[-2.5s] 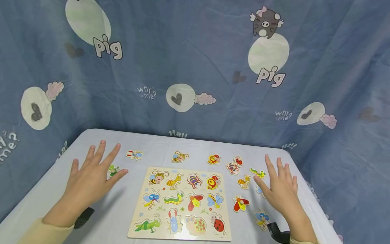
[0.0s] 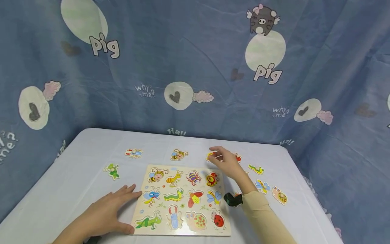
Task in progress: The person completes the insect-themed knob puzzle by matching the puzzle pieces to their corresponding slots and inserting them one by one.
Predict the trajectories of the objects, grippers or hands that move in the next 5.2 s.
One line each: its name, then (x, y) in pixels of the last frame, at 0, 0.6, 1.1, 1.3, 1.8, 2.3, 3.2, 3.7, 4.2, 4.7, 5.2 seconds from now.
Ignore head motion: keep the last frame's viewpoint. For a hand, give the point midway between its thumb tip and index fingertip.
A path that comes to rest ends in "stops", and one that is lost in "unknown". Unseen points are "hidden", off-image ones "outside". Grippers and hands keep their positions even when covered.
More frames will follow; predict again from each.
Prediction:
yellow bee puzzle piece: (179, 155) (179, 155) (179, 155) (179, 155) (179, 155) (178, 155) (177, 155) (178, 154) (177, 155) (174, 160) (170, 163)
right hand: (203, 153) (191, 153) (182, 153) (180, 152) (174, 153) (173, 154) (172, 155) (174, 154) (172, 155) (170, 158) (166, 162)

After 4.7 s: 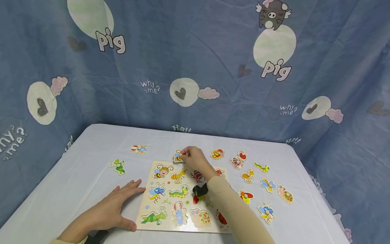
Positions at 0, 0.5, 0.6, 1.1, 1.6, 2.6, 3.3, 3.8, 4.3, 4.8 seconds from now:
yellow bee puzzle piece: (179, 157) (175, 160) (174, 161) (167, 167) (161, 170) stops
right hand: (175, 155) (171, 159) (170, 159) (163, 165) (157, 168) (155, 171) (155, 171) (164, 164) (179, 162) (199, 160)

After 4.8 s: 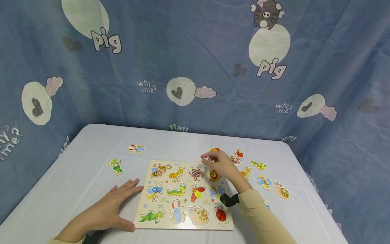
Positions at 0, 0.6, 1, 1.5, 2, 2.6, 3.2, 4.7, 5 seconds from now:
orange ant puzzle piece: (246, 174) (246, 174) (246, 174) (246, 174) (246, 174) (245, 174) (244, 173) (236, 168) (234, 167)
right hand: (196, 159) (218, 158) (227, 159) (237, 162) (239, 168) (239, 173) (239, 173) (231, 167) (228, 166)

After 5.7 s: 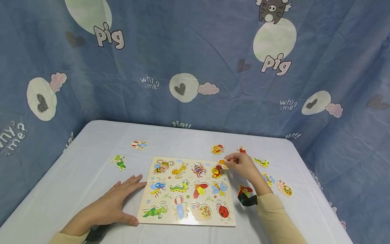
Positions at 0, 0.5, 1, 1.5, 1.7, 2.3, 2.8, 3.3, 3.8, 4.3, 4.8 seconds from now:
orange ant puzzle piece: (224, 163) (216, 161) (207, 162) (198, 165) (194, 166) (185, 169) (181, 170) (178, 171) stops
right hand: (219, 161) (210, 160) (202, 160) (194, 162) (189, 163) (180, 167) (176, 168) (174, 170) (173, 170) (173, 171) (176, 168)

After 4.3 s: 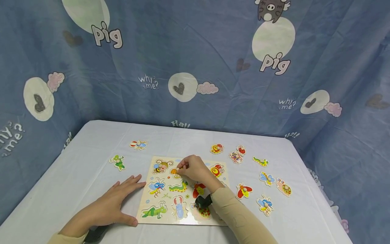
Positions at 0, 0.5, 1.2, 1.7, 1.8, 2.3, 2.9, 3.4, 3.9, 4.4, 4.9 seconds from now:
right hand: (172, 170) (176, 168) (196, 158) (212, 154) (216, 153) (229, 153) (231, 155) (230, 157) stops

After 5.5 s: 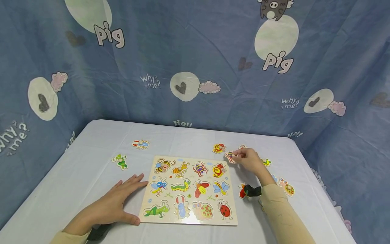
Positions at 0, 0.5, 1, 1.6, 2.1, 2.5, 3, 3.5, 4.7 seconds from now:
striped spider puzzle piece: (232, 157) (227, 157) (221, 158) (216, 160) (210, 163) (206, 165) (201, 168) stops
right hand: (227, 157) (223, 157) (217, 158) (212, 159) (207, 162) (202, 163) (197, 166) (194, 168) (194, 169)

